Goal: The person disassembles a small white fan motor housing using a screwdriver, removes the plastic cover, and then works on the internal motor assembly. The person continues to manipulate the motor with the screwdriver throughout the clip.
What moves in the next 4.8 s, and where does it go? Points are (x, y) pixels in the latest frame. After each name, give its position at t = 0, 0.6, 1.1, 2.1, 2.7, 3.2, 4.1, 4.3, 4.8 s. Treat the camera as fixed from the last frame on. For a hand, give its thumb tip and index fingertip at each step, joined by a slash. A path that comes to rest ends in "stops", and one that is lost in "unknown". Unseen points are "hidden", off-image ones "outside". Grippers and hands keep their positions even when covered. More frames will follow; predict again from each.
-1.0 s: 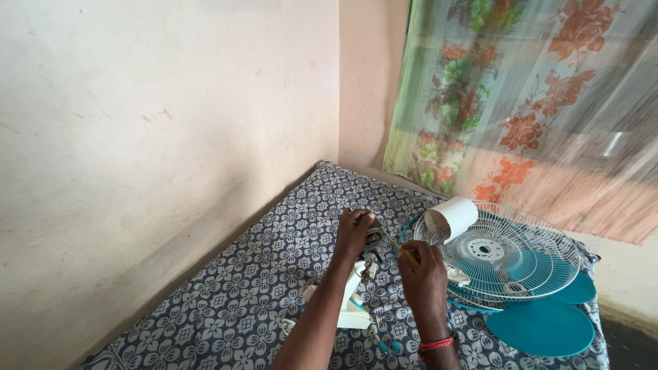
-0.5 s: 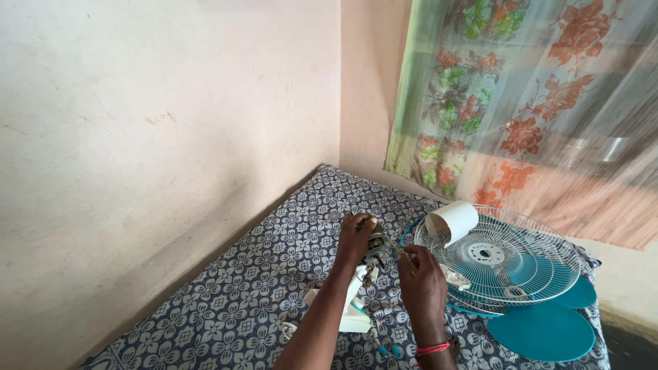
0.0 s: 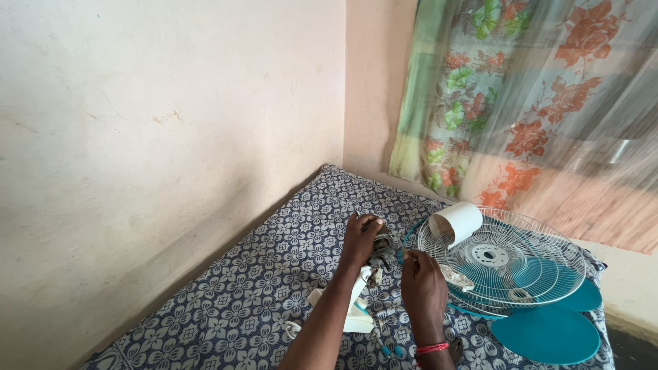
yellow-handled screwdriver: (405, 254) (406, 240) (409, 236) (410, 235) (410, 237) (415, 246) (405, 261) stops
right hand: (410, 257)/(411, 256) (396, 241)/(397, 246) (395, 240)/(394, 242) (397, 238)/(397, 241) (396, 238)/(398, 246) (408, 255)/(405, 248) (404, 266)/(410, 259) stops

